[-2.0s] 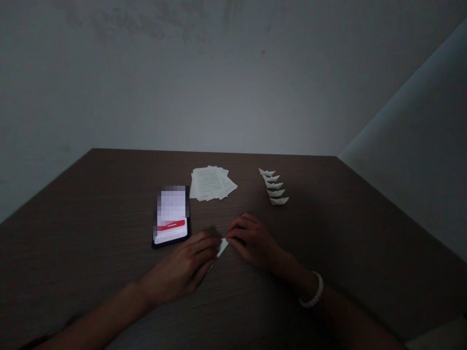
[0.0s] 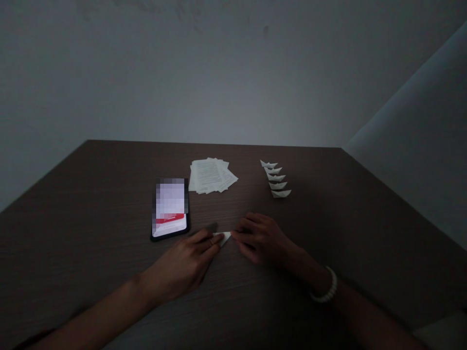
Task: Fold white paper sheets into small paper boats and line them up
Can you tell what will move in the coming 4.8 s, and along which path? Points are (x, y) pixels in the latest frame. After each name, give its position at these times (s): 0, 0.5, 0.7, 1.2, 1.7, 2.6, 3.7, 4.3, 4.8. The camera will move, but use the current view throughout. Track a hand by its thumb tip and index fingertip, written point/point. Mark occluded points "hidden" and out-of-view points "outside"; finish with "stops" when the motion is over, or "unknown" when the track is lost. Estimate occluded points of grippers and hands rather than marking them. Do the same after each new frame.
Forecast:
small folded white paper: (223, 237) (221, 238) (221, 238) (222, 239) (216, 232) (217, 230) (212, 231) (215, 233) (218, 233)
left hand: (213, 255)/(229, 243) (213, 256)/(226, 246) (214, 255)/(226, 247) (213, 256)/(227, 244) (211, 244)/(214, 236) (205, 240)/(212, 235) (211, 233)/(208, 219) (208, 230)/(215, 217) (210, 233)/(217, 225)
right hand: (240, 243)/(233, 240) (227, 234)/(232, 232) (227, 233)/(232, 230) (225, 233)/(227, 213) (231, 237)/(228, 231) (229, 230)/(229, 231) (224, 234)/(227, 241) (222, 232)/(222, 230) (226, 228)/(221, 225)

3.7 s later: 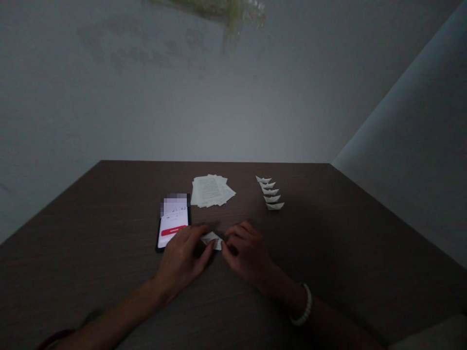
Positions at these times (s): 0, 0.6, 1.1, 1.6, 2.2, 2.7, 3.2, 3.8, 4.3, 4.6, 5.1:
left hand: (211, 242)/(210, 229) (209, 239)/(215, 227) (211, 242)/(217, 235) (210, 249)/(221, 244) (212, 255)/(221, 251) (211, 257)/(218, 251) (211, 256)/(220, 251) (211, 247)/(219, 246) (209, 249)/(216, 245) (209, 251)/(218, 247) (208, 260)/(217, 255)
right hand: (224, 244)/(227, 251) (221, 242)/(221, 240) (226, 239)/(221, 235) (230, 242)/(223, 239) (223, 244)/(226, 242) (224, 245)/(217, 236) (225, 246)/(217, 235) (224, 245)/(219, 239) (224, 244)/(228, 246) (222, 245)/(219, 239) (222, 244)/(215, 237)

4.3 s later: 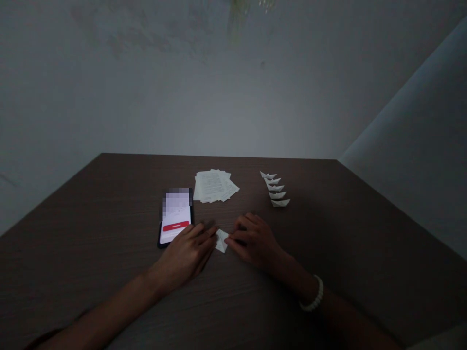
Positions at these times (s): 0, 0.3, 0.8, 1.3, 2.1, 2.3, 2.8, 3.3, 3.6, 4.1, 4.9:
left hand: (212, 246)/(220, 242) (212, 248)/(221, 243) (211, 258)/(220, 252) (213, 253)/(218, 254) (219, 253)/(220, 252) (216, 250)/(218, 252) (213, 245)/(217, 244) (219, 238)/(221, 241) (219, 237)/(218, 243) (216, 239)/(222, 238) (218, 243)/(218, 247)
right hand: (228, 241)/(232, 243) (226, 242)/(223, 235) (226, 240)/(218, 233) (221, 244)/(218, 234) (229, 255)/(221, 241) (229, 250)/(225, 244) (229, 244)/(231, 244) (229, 239)/(232, 240) stops

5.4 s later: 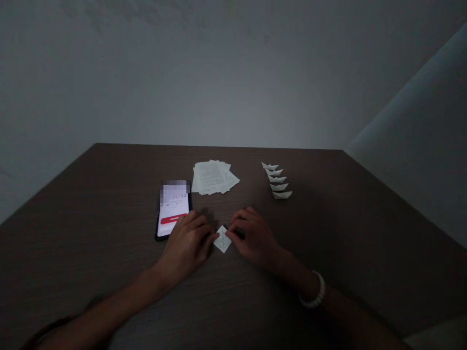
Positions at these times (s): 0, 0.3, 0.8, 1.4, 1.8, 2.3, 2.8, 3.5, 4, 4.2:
left hand: (216, 234)/(214, 240) (216, 234)/(212, 239) (209, 234)/(213, 237) (205, 243)/(224, 237) (204, 244)/(227, 234) (208, 245)/(224, 238) (209, 252)/(223, 247) (210, 252)/(223, 246) stops
right hand: (227, 234)/(230, 234) (228, 234)/(230, 232) (232, 241)/(220, 242) (233, 240)/(221, 242) (241, 240)/(228, 240) (244, 240)/(233, 237) (239, 246)/(223, 240) (240, 244)/(228, 233) (240, 248)/(228, 236) (240, 248)/(228, 237)

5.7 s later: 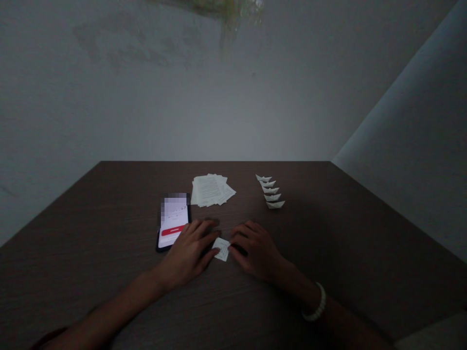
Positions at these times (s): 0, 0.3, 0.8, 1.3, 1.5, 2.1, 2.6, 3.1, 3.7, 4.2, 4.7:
left hand: (217, 248)/(224, 237) (216, 249)/(221, 242) (215, 251)/(220, 250) (218, 249)/(219, 254) (218, 248)/(221, 241) (215, 246)/(219, 248) (212, 250)/(220, 252) (212, 259)/(217, 260) (222, 263)/(221, 254) (214, 249)/(219, 255) (218, 260)/(219, 260)
right hand: (231, 247)/(231, 245) (227, 249)/(229, 249) (232, 248)/(226, 248) (230, 246)/(234, 248) (230, 247)/(231, 243) (229, 247)/(231, 245) (234, 248)/(232, 250) (240, 255)/(231, 251) (230, 253)/(232, 253) (233, 246)/(232, 248) (235, 249)/(234, 251)

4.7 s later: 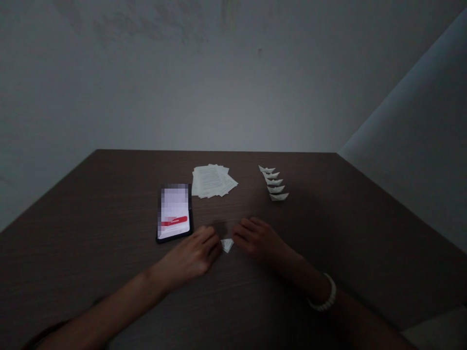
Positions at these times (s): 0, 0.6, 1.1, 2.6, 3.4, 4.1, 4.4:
left hand: (219, 251)/(220, 252) (217, 256)/(215, 257) (217, 255)/(218, 254) (213, 250)/(221, 244) (215, 251)/(228, 238) (217, 250)/(223, 237) (216, 250)/(222, 236)
right hand: (237, 241)/(236, 243) (238, 254)/(225, 245) (242, 248)/(233, 239) (242, 245)/(237, 240) (239, 245)/(231, 240) (240, 245)/(231, 236) (241, 245)/(233, 236)

